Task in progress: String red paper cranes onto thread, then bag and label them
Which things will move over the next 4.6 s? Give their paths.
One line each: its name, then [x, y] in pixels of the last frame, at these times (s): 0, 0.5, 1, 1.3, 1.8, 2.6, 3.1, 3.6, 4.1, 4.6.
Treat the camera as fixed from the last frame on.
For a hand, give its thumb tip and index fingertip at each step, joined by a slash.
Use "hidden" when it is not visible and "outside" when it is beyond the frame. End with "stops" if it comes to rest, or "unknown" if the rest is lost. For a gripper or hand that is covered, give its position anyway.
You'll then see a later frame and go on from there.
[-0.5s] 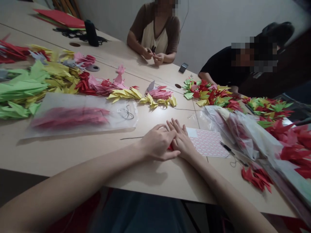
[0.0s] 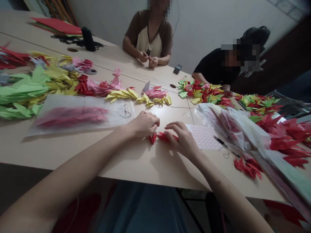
string of red paper cranes: [166, 137] [175, 135] [177, 133] [177, 133] [179, 133] [174, 132] stops
left hand: [155, 125]/[157, 127] [158, 146]/[161, 129] [162, 133]/[159, 134] [166, 135]/[164, 135] [162, 126]/[156, 129] [161, 119]/[151, 118] [165, 126]/[160, 122] [164, 132]/[159, 133] [162, 131]/[159, 131] [162, 132]/[161, 133]
right hand: [166, 133]/[164, 131] [170, 135]/[167, 132] [164, 136]/[162, 133] [168, 133]/[168, 131] [170, 133]/[173, 134] [166, 140]/[167, 138] [173, 133]/[174, 136] [169, 134]/[171, 137] [169, 135]/[171, 136] [169, 136]/[168, 133]

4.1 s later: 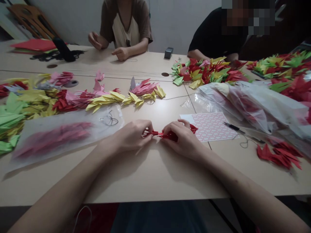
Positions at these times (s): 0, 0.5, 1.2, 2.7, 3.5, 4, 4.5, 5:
left hand: [154, 135]/[151, 135] [153, 136]/[152, 138] [152, 135]/[152, 138] [152, 132]/[154, 137] [152, 132]/[155, 136] [156, 135]/[158, 138] [157, 138]/[160, 139] [153, 135]/[160, 129]
right hand: [164, 137]/[166, 137] [164, 138]/[162, 135] [169, 138]/[167, 135] [170, 135]/[168, 132] [170, 134]/[169, 130] [171, 136]/[167, 134] [165, 140]/[170, 136] [167, 137]/[168, 132]

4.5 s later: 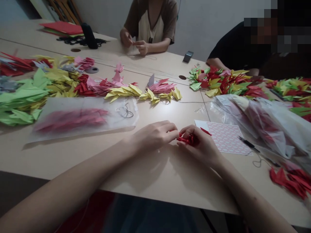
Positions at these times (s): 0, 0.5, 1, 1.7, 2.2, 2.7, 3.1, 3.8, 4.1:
string of red paper cranes: [190, 138] [190, 136] [187, 139] [190, 138] [195, 137] [200, 138] [200, 140] [199, 142] [199, 157]
left hand: [172, 138]/[175, 140] [168, 134]/[176, 129] [168, 136]/[170, 138] [168, 134]/[168, 138] [147, 119]/[144, 123] [122, 113]/[119, 120] [185, 138]/[188, 118] [190, 145]/[190, 140] [192, 163]/[199, 149]
right hand: [179, 141]/[185, 139] [181, 139]/[183, 134] [179, 141]/[179, 137] [183, 138]/[181, 134] [186, 138]/[181, 133] [175, 146]/[172, 127] [183, 147]/[182, 120] [211, 146]/[203, 140] [212, 165]/[205, 162]

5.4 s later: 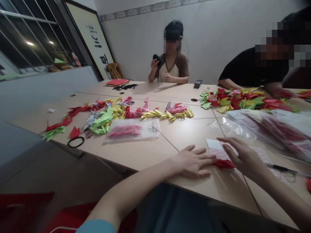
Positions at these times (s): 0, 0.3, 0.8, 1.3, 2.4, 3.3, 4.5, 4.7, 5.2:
string of red paper cranes: [221, 163] [214, 161] [203, 157] [193, 161] [200, 180] [197, 193] [187, 178] [184, 167] [165, 121]
left hand: [213, 175]/[218, 160] [213, 177]/[214, 163] [203, 163]/[207, 154] [180, 159]/[182, 158] [131, 187]/[132, 182] [199, 205]/[210, 217] [189, 175]/[197, 170] [182, 160]/[194, 163] [163, 116]/[171, 118]
right hand: [222, 146]/[216, 141] [203, 145]/[197, 139] [204, 144]/[198, 140] [192, 154]/[189, 148] [185, 186]/[180, 181] [212, 189]/[203, 173] [207, 223]/[198, 232] [199, 216]/[193, 231] [194, 190]/[190, 204]

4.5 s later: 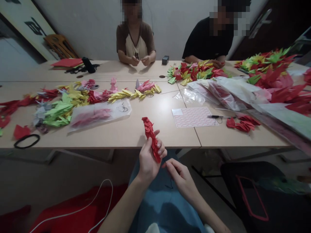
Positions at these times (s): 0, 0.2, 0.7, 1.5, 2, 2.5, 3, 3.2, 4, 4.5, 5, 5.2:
string of red paper cranes: [152, 139] [147, 131] [125, 96] [160, 95] [172, 109] [162, 126] [162, 131] [159, 130] [151, 119] [150, 119] hidden hidden
translucent plastic bag of red cranes: [100, 115] [100, 115] [100, 115] [100, 115] [118, 117] [124, 123] [122, 122] [120, 118] stops
left hand: [153, 136]/[159, 131] [144, 126]/[154, 126] [121, 91]/[130, 92] [148, 105]/[146, 102] [145, 134]/[145, 124] [143, 126]/[140, 125] [137, 122]/[137, 123] [138, 121]/[139, 123] [141, 121]/[143, 122] stops
right hand: [167, 162]/[163, 171] [160, 160]/[159, 171] [156, 145]/[155, 155] [160, 87]/[158, 95] [166, 102]/[168, 112] [154, 120]/[157, 128] [152, 126]/[156, 133] [149, 124]/[152, 131] [150, 120]/[150, 114] [153, 124]/[148, 120] [145, 123]/[141, 123] [145, 126]/[140, 123]

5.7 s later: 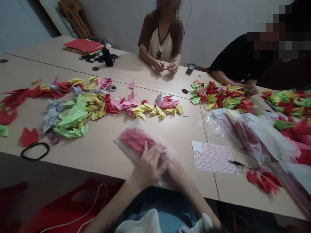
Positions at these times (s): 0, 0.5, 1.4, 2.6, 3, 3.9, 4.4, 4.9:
translucent plastic bag of red cranes: [146, 150] [146, 148] [148, 150] [148, 149] [148, 150] [163, 159] [175, 175] [178, 164]
left hand: [165, 158]/[166, 154] [149, 142]/[147, 129] [159, 149]/[154, 133] [159, 147]/[156, 135] [155, 145]/[157, 138] [168, 159]/[174, 148] [169, 172]/[174, 167] [169, 190]/[172, 183]
right hand: [162, 164]/[154, 155] [162, 159]/[152, 153] [186, 166]/[185, 159] [189, 138]/[181, 136] [177, 156]/[172, 158] [188, 153]/[182, 150] [202, 201]/[187, 197] [197, 189]/[193, 191]

